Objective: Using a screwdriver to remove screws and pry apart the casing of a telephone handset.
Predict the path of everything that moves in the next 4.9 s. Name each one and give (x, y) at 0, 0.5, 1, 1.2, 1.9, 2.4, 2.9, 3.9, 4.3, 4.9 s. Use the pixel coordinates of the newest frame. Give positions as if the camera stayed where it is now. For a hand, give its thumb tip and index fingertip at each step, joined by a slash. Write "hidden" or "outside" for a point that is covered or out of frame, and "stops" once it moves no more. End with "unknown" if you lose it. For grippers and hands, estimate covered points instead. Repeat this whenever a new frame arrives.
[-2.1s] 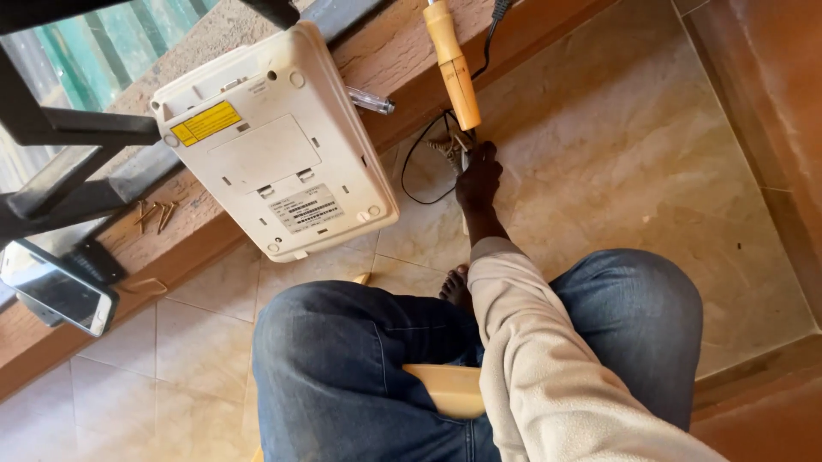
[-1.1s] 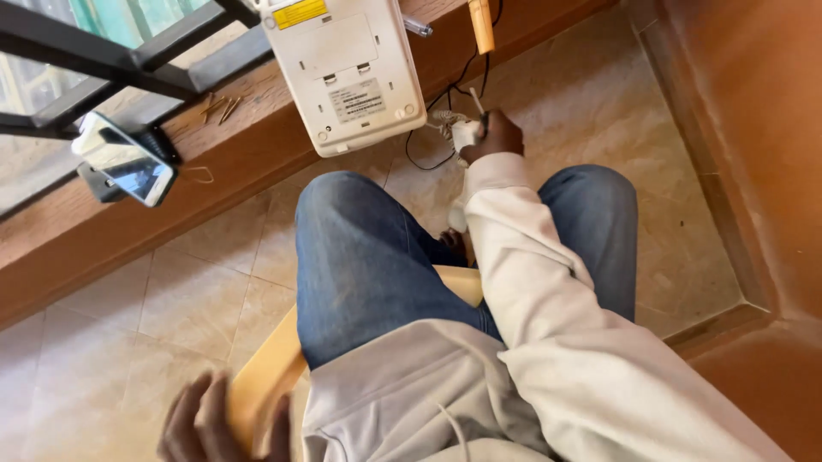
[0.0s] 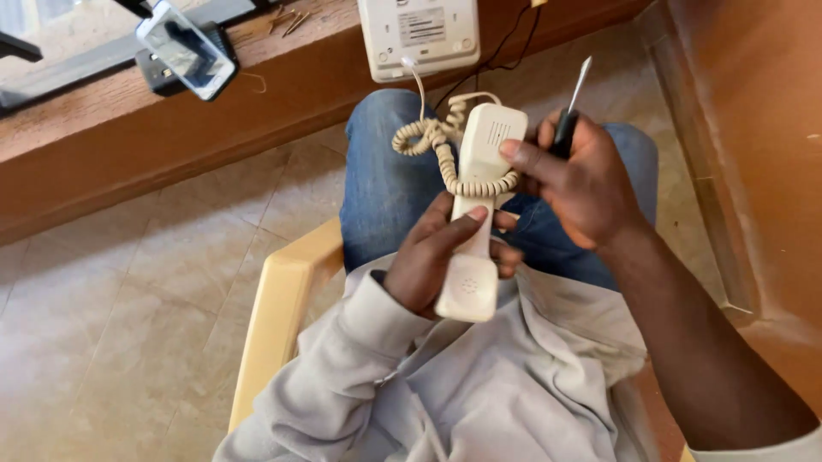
white telephone handset with coiled cord: (477, 213) (501, 251) (450, 192) (453, 193) (466, 213) (473, 224) (467, 217) (470, 220) (464, 211) (460, 212)
black-handled screwdriver: (566, 126) (693, 118) (587, 185) (537, 237) (533, 243) (526, 259) (511, 239) (530, 241) (529, 240) (517, 246)
left hand: (477, 214)/(483, 197) (494, 250)/(519, 222) (419, 175)/(450, 151) (421, 174)/(456, 161) (439, 198)/(462, 163) (451, 199)/(482, 195) (444, 195)/(469, 170) (445, 199)/(477, 185) (440, 194)/(463, 166) (438, 191)/(462, 165)
right hand: (511, 147)/(551, 148) (621, 133)/(667, 145) (579, 203)/(579, 151) (521, 247)/(544, 219) (516, 250)/(540, 229) (533, 287)/(520, 272) (512, 257)/(514, 226) (498, 252)/(500, 223) (509, 246)/(528, 242) (496, 276)/(514, 241)

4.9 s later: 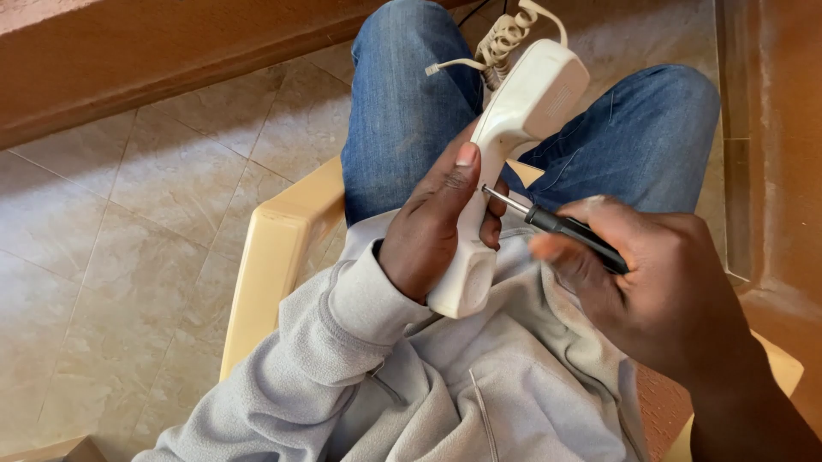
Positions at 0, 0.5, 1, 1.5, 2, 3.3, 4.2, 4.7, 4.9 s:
white telephone handset with coiled cord: (492, 177) (498, 182) (491, 181) (498, 137) (491, 112) (536, 60) (450, 127) stops
black-handled screwdriver: (561, 227) (556, 224) (539, 220) (588, 187) (617, 153) hidden (494, 145) (493, 140) (481, 143)
left hand: (471, 151)/(498, 115) (478, 158)/(508, 129) (473, 152)/(507, 125) (475, 116)/(502, 72) (471, 89)/(497, 67) (517, 35)/(536, 51) (428, 109)/(459, 118) (428, 105)/(461, 108) (430, 105)/(463, 119)
right hand: (533, 263)/(554, 218) (538, 259)/(552, 197) (537, 239)/(551, 202) (562, 193)/(563, 168) (593, 170)/(610, 159) (257, 450)/(275, 439) (479, 148)/(494, 138) (477, 139)/(494, 135) (469, 154)/(474, 142)

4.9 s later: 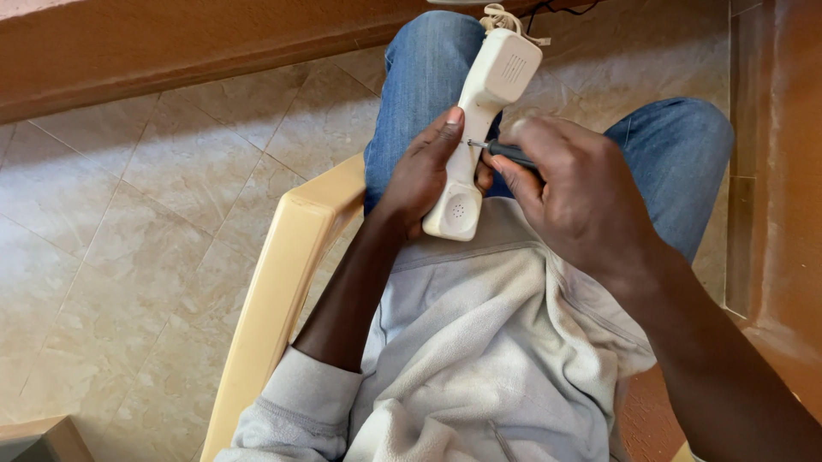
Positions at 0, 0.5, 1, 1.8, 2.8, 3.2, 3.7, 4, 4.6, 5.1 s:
black-handled screwdriver: (509, 153) (488, 147) (493, 143) (480, 142) (507, 143) (496, 145) (513, 154) (527, 150) (493, 135) (486, 131)
left hand: (460, 113)/(490, 130) (459, 111)/(490, 122) (457, 110)/(486, 124) (455, 110)/(481, 127) (460, 109)/(490, 120) (460, 110)/(490, 124) (471, 118)/(493, 112) (475, 127)/(491, 113) (455, 116)/(483, 109) (447, 114)/(475, 114)
right hand: (496, 162)/(501, 151) (485, 156)/(530, 165) (478, 162)/(517, 148) (497, 153)/(495, 147) (485, 154)/(514, 135) (489, 147)/(512, 139) (511, 153)/(507, 148) (512, 153)/(538, 147) (476, 141)/(486, 140) (476, 134)/(480, 133)

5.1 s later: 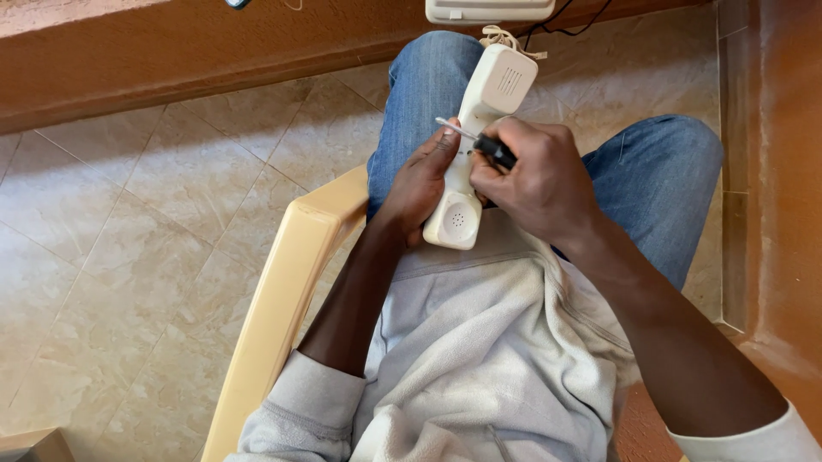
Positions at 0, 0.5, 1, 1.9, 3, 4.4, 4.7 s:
white telephone handset with coiled cord: (471, 144) (470, 148) (468, 146) (486, 159) (517, 167) (462, 178) (465, 177)
black-handled screwdriver: (485, 144) hidden hidden (597, 96) (596, 110) (585, 98) (592, 99)
left hand: (449, 127)/(475, 128) (451, 127)/(486, 139) (449, 125)/(484, 136) (484, 148)/(495, 114) (492, 195)/(502, 134) (447, 134)/(501, 163) (453, 133)/(499, 173)
right hand: (476, 147)/(480, 146) (569, 298)/(573, 308) unknown

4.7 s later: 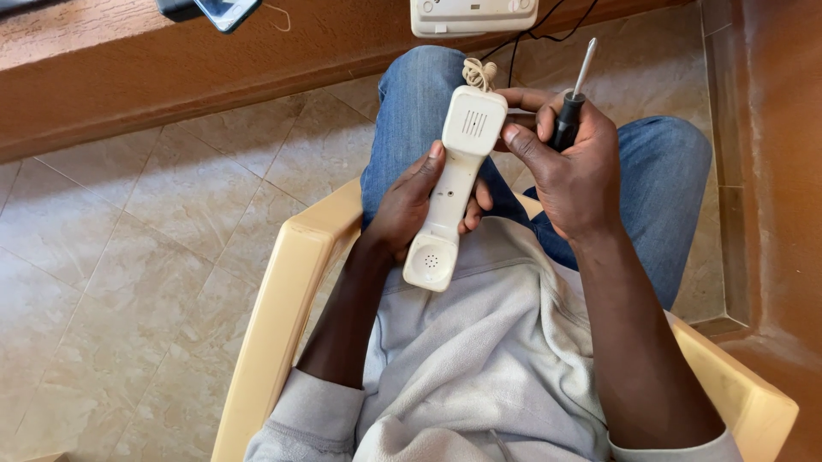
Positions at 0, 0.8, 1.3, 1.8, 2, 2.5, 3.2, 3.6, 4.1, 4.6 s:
white telephone handset with coiled cord: (453, 186) (464, 191) (468, 193) (467, 195) (467, 197) (463, 196) (468, 218) (469, 229) (466, 228) (470, 236)
black-handled screwdriver: (572, 105) (567, 133) (564, 133) (559, 130) (555, 129) (545, 130) (517, 143) (508, 160) (501, 161) (527, 149)
left hand: (439, 144)/(488, 180) (449, 153)/(464, 135) (460, 159)/(485, 155) (461, 162)/(485, 159) (461, 164)/(485, 162) (458, 163)/(484, 158) (468, 139)/(458, 150) (481, 144)/(466, 164) (476, 148)/(461, 176) (481, 147)/(470, 172)
right hand: (510, 131)/(543, 141) (502, 155)/(539, 166) (502, 159)/(538, 169) (500, 162)/(537, 165) (500, 166)/(536, 166) (490, 159)/(532, 167) (493, 175)/(517, 170) (495, 186)/(513, 194) (491, 185)/(504, 193) (493, 190)/(516, 183)

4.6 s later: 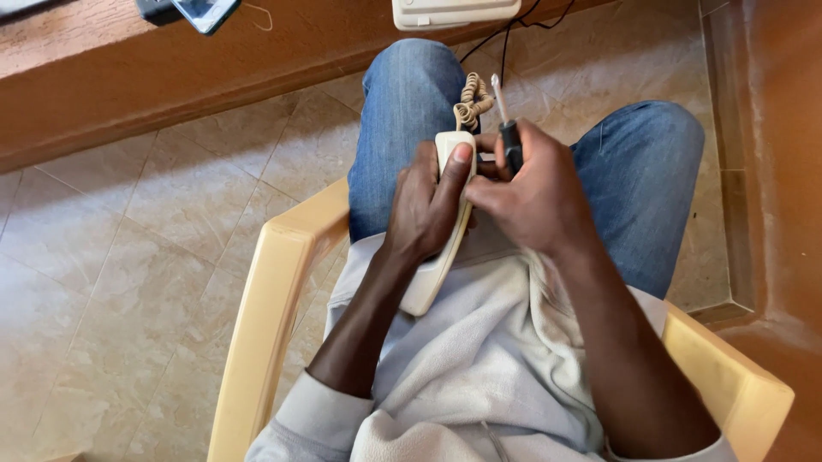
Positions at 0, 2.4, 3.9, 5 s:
white telephone handset with coiled cord: (455, 223) (436, 190) (484, 150) (487, 158)
left hand: (461, 132)/(455, 158) (429, 112)/(463, 149) (508, 69)/(474, 69) (512, 94)/(473, 69)

